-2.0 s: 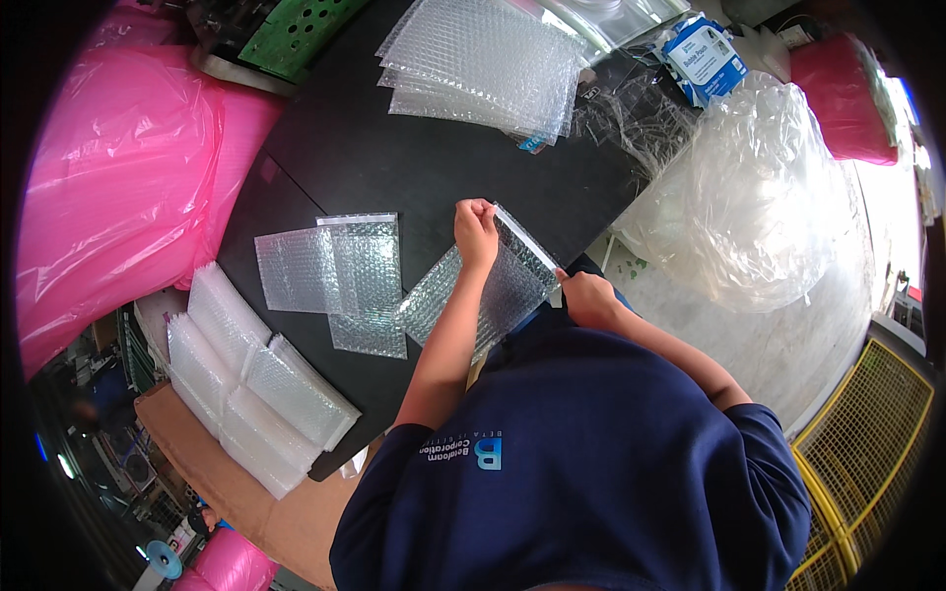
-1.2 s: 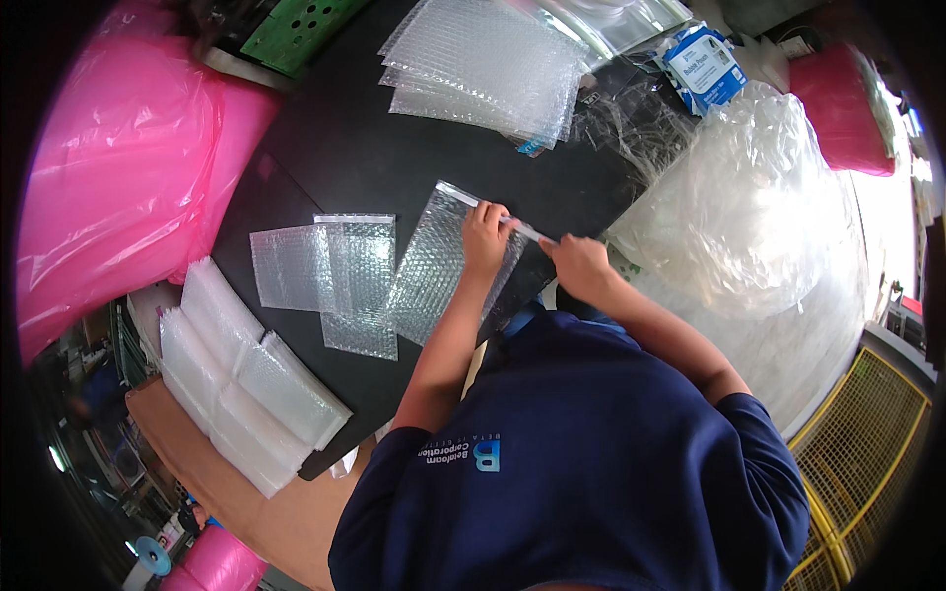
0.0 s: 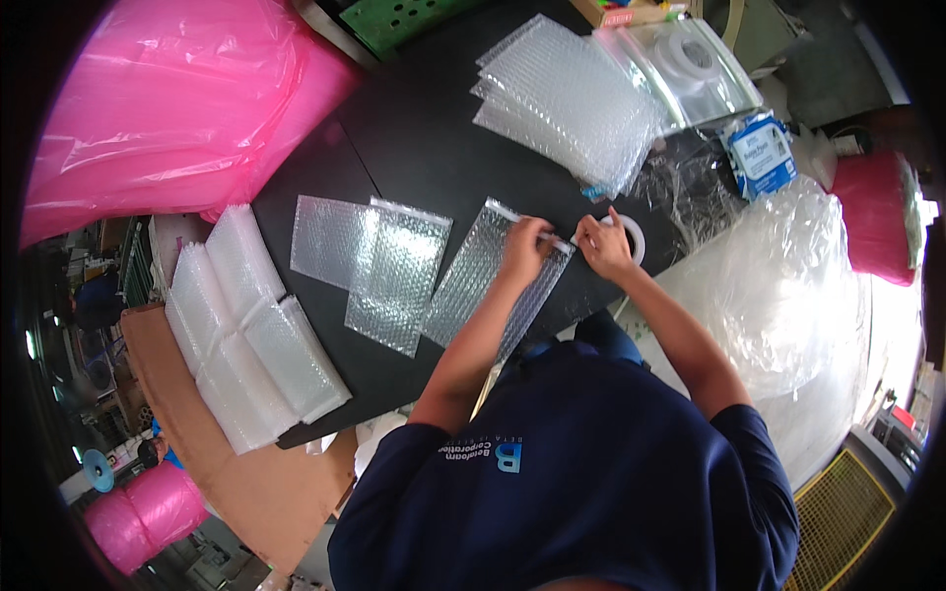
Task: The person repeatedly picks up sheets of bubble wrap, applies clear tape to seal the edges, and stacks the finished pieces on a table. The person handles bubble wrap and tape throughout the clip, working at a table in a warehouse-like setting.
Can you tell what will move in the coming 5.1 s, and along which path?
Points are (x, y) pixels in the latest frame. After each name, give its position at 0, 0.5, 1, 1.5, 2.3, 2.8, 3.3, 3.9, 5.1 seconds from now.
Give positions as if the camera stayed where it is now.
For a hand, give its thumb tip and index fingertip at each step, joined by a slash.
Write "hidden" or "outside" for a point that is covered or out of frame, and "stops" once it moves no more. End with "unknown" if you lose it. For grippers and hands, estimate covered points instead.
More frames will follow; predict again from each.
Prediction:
white tape roll: (622, 241) (622, 241) (638, 263) (684, 289) (639, 315) hidden hidden hidden (627, 237)
clear bubble wrap pouch: (491, 281) (525, 302) stops
clear bubble wrap pouch: (340, 244) (340, 237) (534, 244) (543, 251) (500, 264) (499, 262) (498, 264) (499, 264) (480, 262)
left hand: (540, 234)/(533, 221) (353, 233)/(352, 242) (551, 286)/(552, 283) (584, 291)/(582, 239) (557, 253)/(559, 249) (531, 190)/(521, 184) (535, 190)/(524, 185) (537, 189)/(526, 185) (562, 247)/(557, 235)
right hand: (580, 238)/(582, 235) (571, 229)/(563, 213) (650, 257)/(640, 234) (698, 292)/(699, 268) (642, 321)/(639, 298) (580, 326)/(575, 297) (574, 319)/(576, 295) (575, 315)/(578, 298) (574, 251)/(575, 251)

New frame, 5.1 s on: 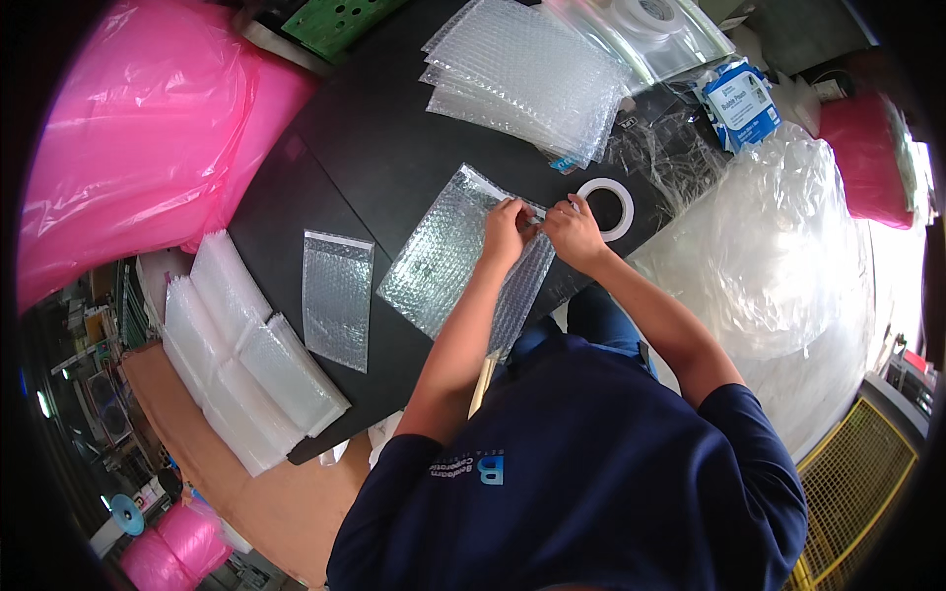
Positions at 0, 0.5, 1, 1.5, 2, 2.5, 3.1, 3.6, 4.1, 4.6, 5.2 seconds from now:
clear bubble wrap pouch: (503, 288) (485, 282) (492, 303) (356, 274) (288, 297) (295, 309) (302, 312) (280, 379) (290, 380) stops
clear bubble wrap pouch: (452, 254) (437, 270) (485, 306) (355, 273) (300, 284) (308, 297) (310, 303) (282, 377) stops
clear bubble wrap pouch: (337, 298) (337, 298) (337, 298) (337, 298) (346, 255) (341, 274) (330, 284) (291, 366) (296, 375) (288, 375) (288, 375)
left hand: (537, 227)/(529, 215) (442, 242)/(397, 223) (488, 276)/(456, 255) (346, 274)/(314, 270) (311, 331)/(273, 304) (283, 339)/(301, 309) (285, 344)/(308, 337) (313, 409)/(314, 398) (315, 401)/(329, 422) (330, 372)/(309, 371) (508, 197)/(488, 178)
right hand: (550, 228)/(551, 229) (573, 212)/(551, 199) (570, 193)/(557, 188) (549, 192)/(545, 182) (363, 296)/(353, 253) (369, 273)/(361, 275) (348, 296)/(353, 305) (300, 319)/(265, 315) (367, 330)/(331, 314) (459, 301)/(432, 283) (537, 135)/(534, 78)

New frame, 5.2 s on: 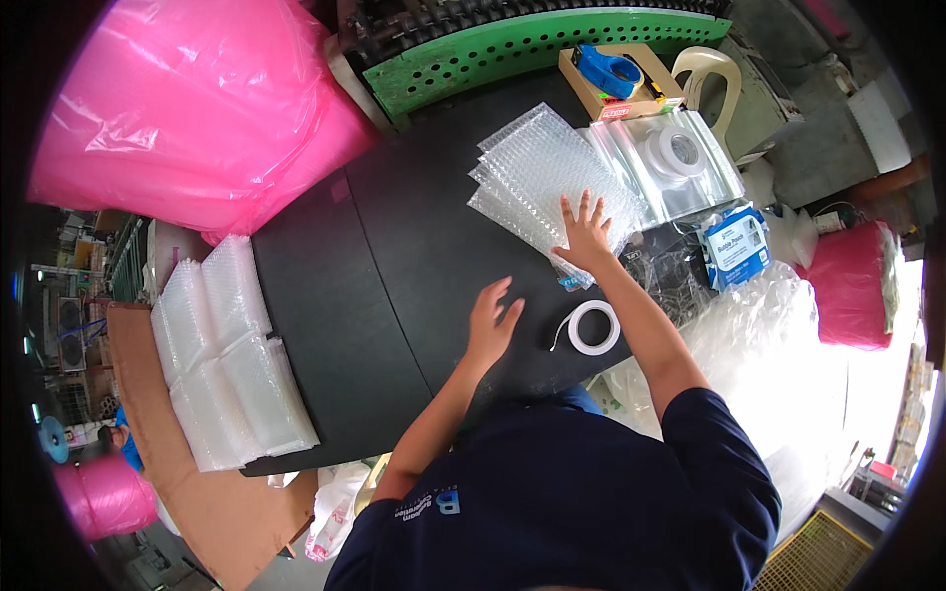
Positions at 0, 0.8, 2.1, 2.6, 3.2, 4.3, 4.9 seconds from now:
white tape roll: (593, 327) (593, 327) (630, 357) (593, 395) hidden hidden (608, 340)
clear bubble wrap pouch: (559, 177) (446, 328) (514, 353) (526, 363) (540, 363) (530, 338) (533, 329)
clear bubble wrap pouch: hidden (435, 335) (446, 319) stops
clear bubble wrap pouch: hidden (424, 349) (436, 333) stops
left hand: (518, 302)/(505, 280) (479, 341)/(445, 269) (548, 394)/(553, 369) (570, 322)/(569, 311) (565, 297)/(561, 281) (553, 326)/(542, 315) (559, 322)/(553, 317)
right hand: (553, 249)/(564, 197) (490, 262)/(473, 254) (640, 365)/(635, 339) (590, 398)/(591, 373) (579, 403)/(581, 381) (579, 347)/(578, 347) (568, 331)/(564, 327)

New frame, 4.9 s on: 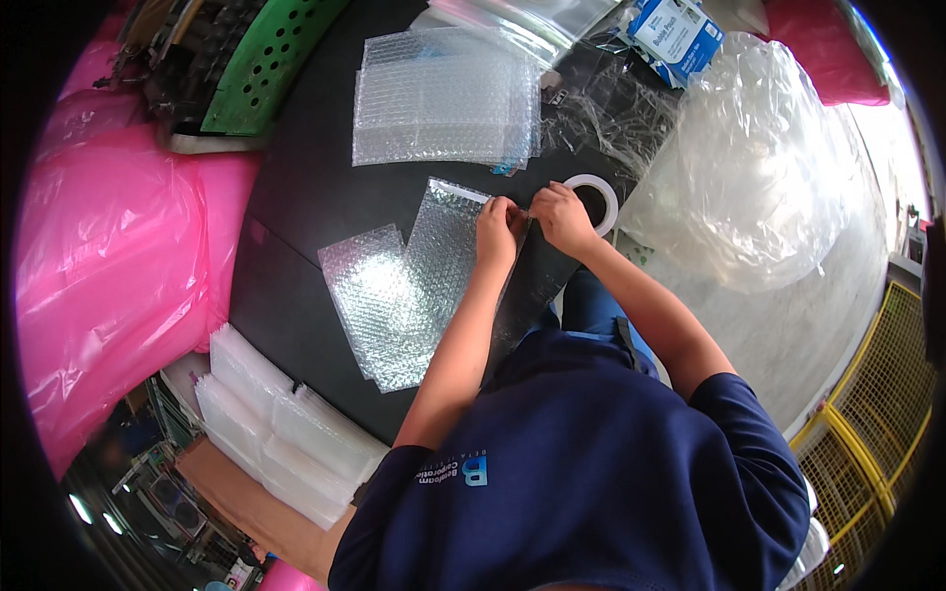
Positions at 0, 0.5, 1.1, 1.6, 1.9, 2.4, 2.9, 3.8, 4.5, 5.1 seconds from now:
white tape roll: (588, 204) (585, 207) (630, 206) (626, 247) (601, 266) hidden hidden hidden (598, 212) (598, 214)
clear bubble wrap pouch: (458, 263) (405, 300) stops
clear bubble wrap pouch: (371, 301) (377, 306) (364, 261) (513, 269) (513, 269) (513, 269) (522, 270) (479, 263) (465, 269) (373, 278)
clear bubble wrap pouch: (384, 318) (395, 327) (271, 321) (271, 321) (271, 321) (271, 321) (271, 321) (271, 321) (271, 321) (263, 324)
left hand: (525, 213)/(515, 212) (383, 282)/(335, 294) (346, 311)/(335, 275) (579, 249)/(566, 239) (551, 221)/(550, 223) (523, 186)/(520, 186) (520, 183)/(517, 183) (552, 227)/(536, 218) (534, 216)/(521, 203) (293, 321)/(281, 349)
right hand: (539, 217)/(533, 215) (567, 194)/(544, 171) (630, 194)/(628, 176) (618, 245)/(618, 231) (591, 267)/(591, 253) (595, 274)/(585, 257) (597, 270)/(586, 254) (587, 254)/(577, 241) (548, 216)/(548, 216) (595, 185)/(578, 155)

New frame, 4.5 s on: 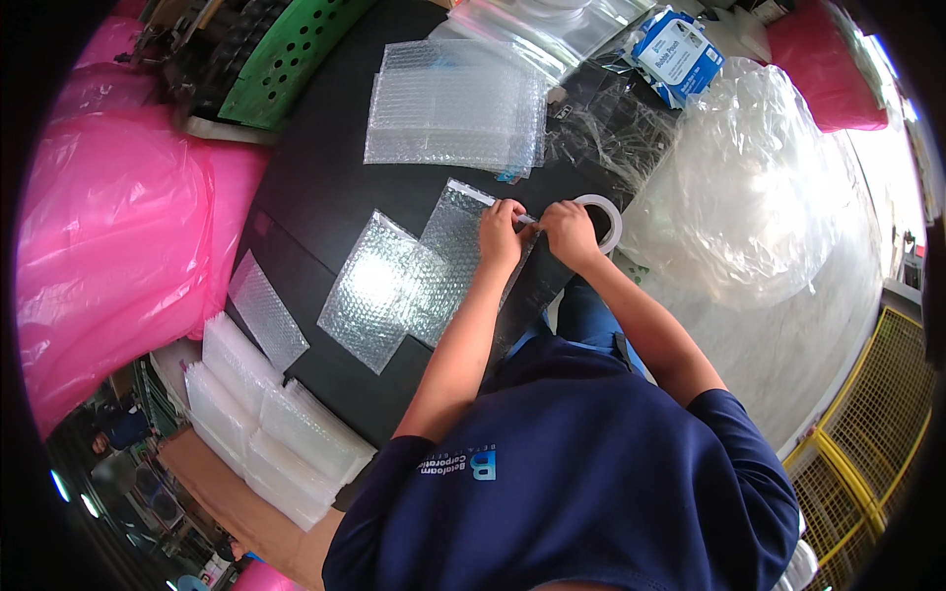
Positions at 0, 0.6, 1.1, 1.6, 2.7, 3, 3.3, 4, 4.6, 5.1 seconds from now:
white tape roll: (594, 223) (595, 225) (604, 226) (593, 236) hidden hidden hidden hidden (583, 213) (576, 217)
clear bubble wrap pouch: (466, 266) (373, 265) stops
clear bubble wrap pouch: (268, 310) (260, 316) (283, 291) (502, 245) (494, 278) (494, 277) (494, 276) (462, 271) (458, 276) (422, 280)
left hand: (533, 225)/(521, 212) (289, 316)/(275, 344) (343, 305)/(339, 296) (480, 315)/(485, 275) (513, 207)/(513, 206) (513, 194)/(513, 191) (512, 193)/(512, 191) (544, 240)/(529, 239) (525, 225)/(507, 218) (467, 273)/(455, 257)
right hand: (546, 225)/(546, 225) (593, 197)/(578, 167) (608, 208)/(600, 195) (601, 240)/(602, 229) (581, 299)/(571, 274) (580, 288)/(572, 269) (581, 285)/(572, 268) (570, 270)/(564, 257) (535, 229)/(540, 227) (558, 204)/(540, 177)

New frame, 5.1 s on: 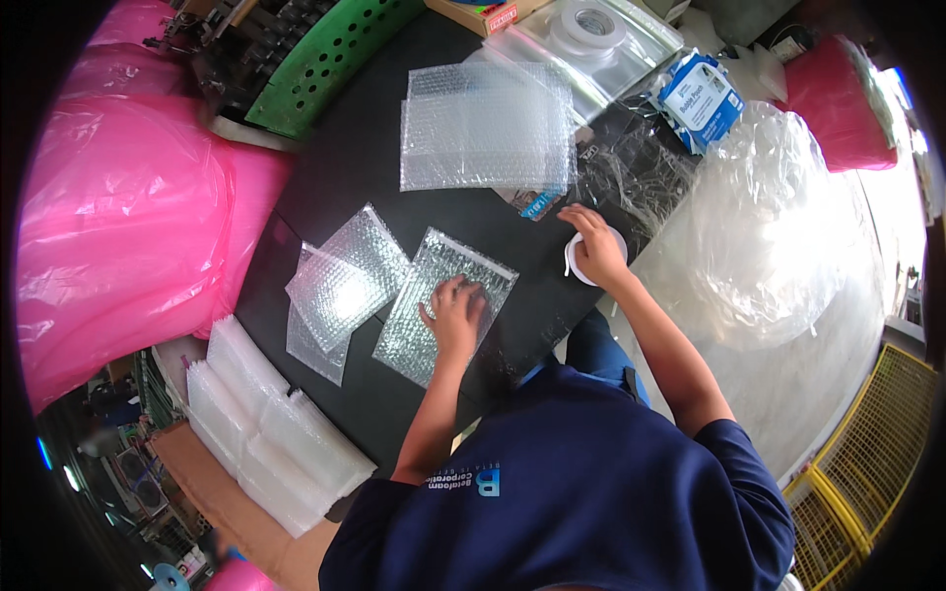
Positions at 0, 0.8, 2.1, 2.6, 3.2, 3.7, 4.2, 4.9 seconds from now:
white tape roll: (594, 256) (681, 269) hidden hidden hidden (622, 240) stops
clear bubble wrap pouch: (440, 307) (491, 299) stops
clear bubble wrap pouch: (488, 127) (523, 257) (532, 288) (531, 285) (509, 282) (492, 283) (429, 304) (418, 318)
left hand: (483, 303)/(473, 286) (513, 301)/(535, 266) (546, 210)/(542, 203) (545, 207)/(542, 201) (577, 287)/(564, 273) (552, 249)/(545, 243) (480, 268)/(476, 255) (486, 158)/(487, 125)
right hand: (579, 242)/(563, 215) (683, 271)/(687, 261) (596, 324)/(591, 306) (594, 320)/(591, 302) (592, 311)/(588, 300) (563, 257)/(563, 255) (581, 248)/(566, 226) (596, 234)/(588, 212)

